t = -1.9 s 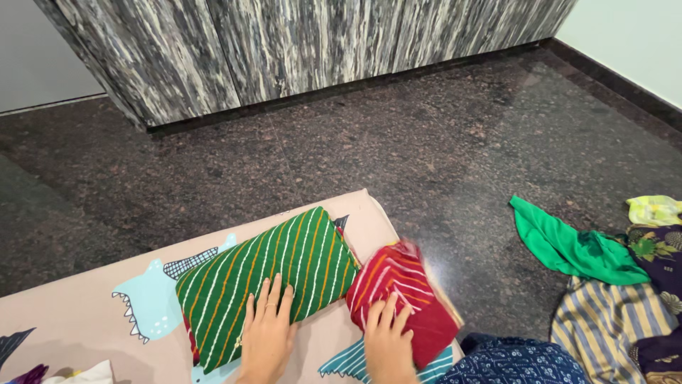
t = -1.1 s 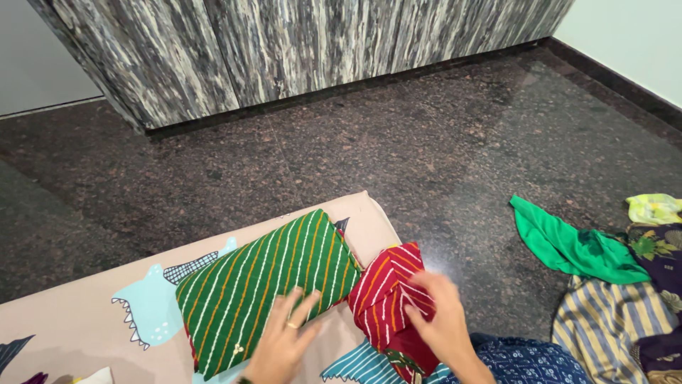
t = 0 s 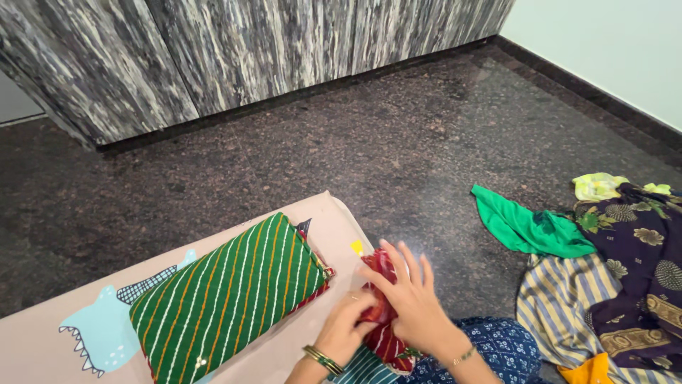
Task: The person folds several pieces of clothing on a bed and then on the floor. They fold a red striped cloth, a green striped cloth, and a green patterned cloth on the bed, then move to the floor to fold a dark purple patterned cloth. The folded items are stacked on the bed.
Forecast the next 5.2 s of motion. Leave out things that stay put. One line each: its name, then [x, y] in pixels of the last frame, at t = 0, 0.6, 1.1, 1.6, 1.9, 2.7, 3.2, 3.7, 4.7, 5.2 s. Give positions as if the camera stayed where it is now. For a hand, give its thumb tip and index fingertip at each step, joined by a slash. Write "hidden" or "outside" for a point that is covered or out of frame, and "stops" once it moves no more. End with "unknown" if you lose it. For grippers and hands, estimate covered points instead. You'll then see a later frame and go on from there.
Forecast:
red striped blouse: [384, 309] [369, 256] [363, 300] [409, 266] [429, 252] [426, 254] [388, 243] [407, 217] [428, 248] [408, 261]
left hand: [378, 325]/[376, 301] [320, 287]/[324, 277] [311, 348]/[315, 327] [364, 269]/[368, 217] [421, 244]/[414, 219] [438, 209]/[442, 198] [367, 113]/[366, 101] [369, 119]/[359, 132] [425, 156]/[428, 164] [452, 182]/[462, 191]
right hand: [398, 304]/[380, 274] [442, 276]/[432, 266] [351, 332]/[362, 271] [456, 236]/[452, 211] [464, 218]/[494, 185] [482, 227]/[473, 210] [545, 195]/[544, 182] [512, 174]/[523, 197] [481, 187]/[478, 195] [458, 193]/[456, 205]

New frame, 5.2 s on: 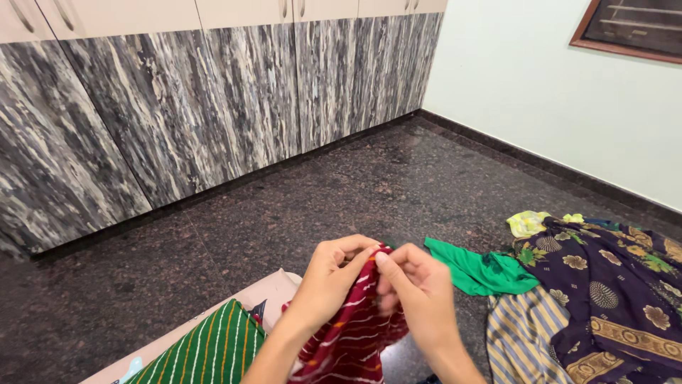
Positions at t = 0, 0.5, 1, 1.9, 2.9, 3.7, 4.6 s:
red striped blouse: [352, 325] [366, 302] [340, 274] [333, 349] outside [351, 357] [351, 372]
left hand: [373, 249]/[384, 254] [360, 307]/[348, 272] [288, 220]/[280, 229] [254, 371]/[270, 363] [331, 354]/[319, 348] [287, 363]/[313, 354] outside
right hand: [381, 257]/[383, 267] [401, 233]/[413, 230] [428, 229]/[438, 221] outside outside [397, 367]/[390, 373] outside

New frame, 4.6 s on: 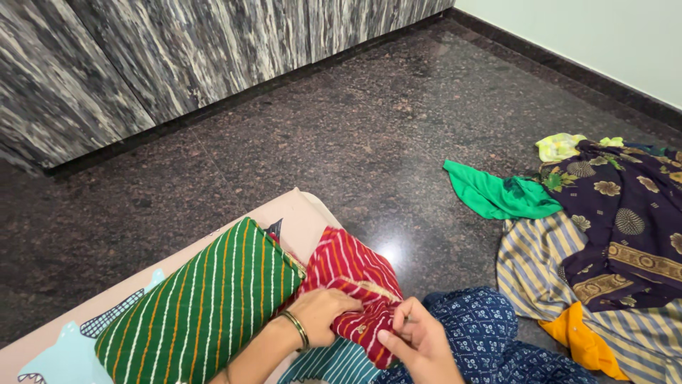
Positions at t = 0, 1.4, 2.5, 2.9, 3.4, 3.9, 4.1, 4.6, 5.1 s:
red striped blouse: [354, 290] [322, 311] [337, 310] [220, 298] hidden hidden hidden hidden hidden
folded green striped cloth: [199, 304] [199, 304] [179, 300] [144, 246] [171, 298] [182, 309] [192, 311] [219, 302] [212, 306]
left hand: [331, 330]/[358, 308] [300, 300]/[314, 291] [201, 326]/[216, 307] [134, 240]/[184, 195] [243, 331]/[242, 312] [249, 358]/[266, 321] [229, 341]/[218, 315] [206, 339]/[157, 362] [142, 376]/[154, 347]
right hand: [382, 335]/[398, 326] [345, 302]/[372, 259] [361, 317]/[362, 326] [244, 319]/[239, 307] [226, 300]/[230, 287] [267, 257]/[260, 242] [207, 299]/[192, 270] [256, 282]/[286, 239] [268, 278]/[254, 256]

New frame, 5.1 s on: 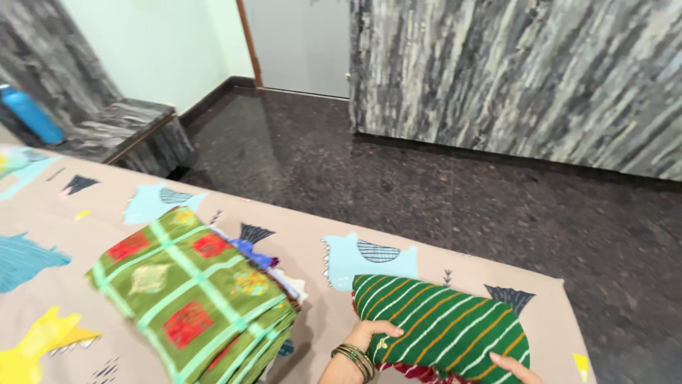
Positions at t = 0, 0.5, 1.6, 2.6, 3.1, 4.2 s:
folded green striped cloth: [440, 329] [327, 290] [423, 314] [423, 314] [397, 319] [446, 356]
stack of folded clothes with green checked top: [197, 297] [197, 297] [197, 297] [213, 313] [196, 296] [208, 284]
left hand: [397, 330]/[404, 318] [238, 291]/[246, 254] [222, 263]/[217, 235] [212, 264]/[188, 242] [210, 244]/[203, 228] [420, 306]/[390, 301]
right hand: [492, 355]/[489, 325] [387, 322]/[387, 296] [310, 318]/[315, 310] [197, 316]/[206, 279] [341, 329]/[358, 307] outside/[496, 377]

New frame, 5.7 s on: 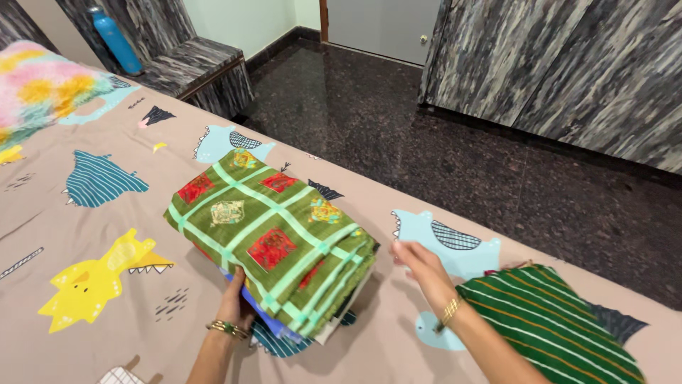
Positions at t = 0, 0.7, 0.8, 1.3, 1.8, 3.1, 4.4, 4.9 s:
folded green striped cloth: [549, 325] [549, 325] [549, 325] [549, 325] [549, 325] hidden [507, 341] [515, 324]
stack of folded clothes with green checked top: [272, 243] [290, 251] [289, 257] [230, 237] [221, 234] [189, 241] [225, 306] [225, 306]
left hand: [240, 266]/[253, 259] [253, 262]/[251, 248] [245, 256]/[253, 247] [124, 255]/[155, 245] [116, 264]/[141, 252] [234, 264]/[189, 240] [507, 347]/[463, 313] [422, 243]/[417, 266]
right hand: [402, 246]/[392, 250] [353, 279]/[355, 284] [349, 290]/[347, 294] [271, 283]/[257, 281] [349, 239]/[325, 259] [241, 229]/[239, 196] [523, 320]/[521, 327] [553, 340]/[529, 328]

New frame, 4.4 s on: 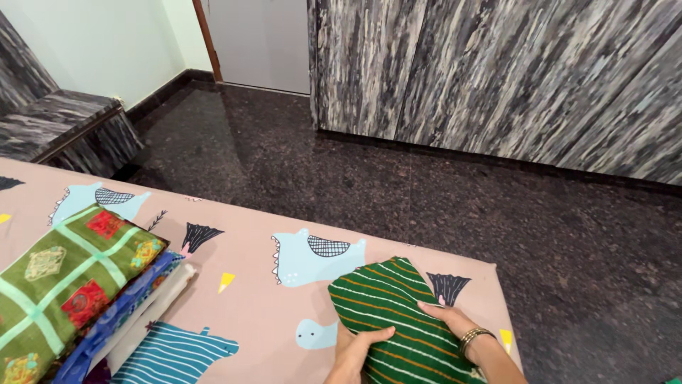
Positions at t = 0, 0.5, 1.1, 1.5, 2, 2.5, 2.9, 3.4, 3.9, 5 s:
folded green striped cloth: [400, 323] [407, 308] [404, 296] [187, 214] [128, 268] [125, 265] [138, 276] [134, 260] hidden hidden
left hand: [390, 325]/[364, 305] [325, 247]/[333, 270] [364, 304]/[368, 291] [129, 264]/[117, 226] [100, 340]/[98, 317] [101, 326]/[83, 312] [108, 329]/[92, 316] [103, 321]/[11, 328] [234, 357]/[211, 339] outside/[563, 374]
right hand: [423, 307]/[431, 316] [442, 320]/[430, 313] [451, 285]/[455, 282] [267, 193]/[267, 184] [199, 235]/[212, 219] [98, 258]/[101, 221] [137, 273]/[135, 237] [265, 285]/[258, 240] [391, 289]/[378, 276] outside

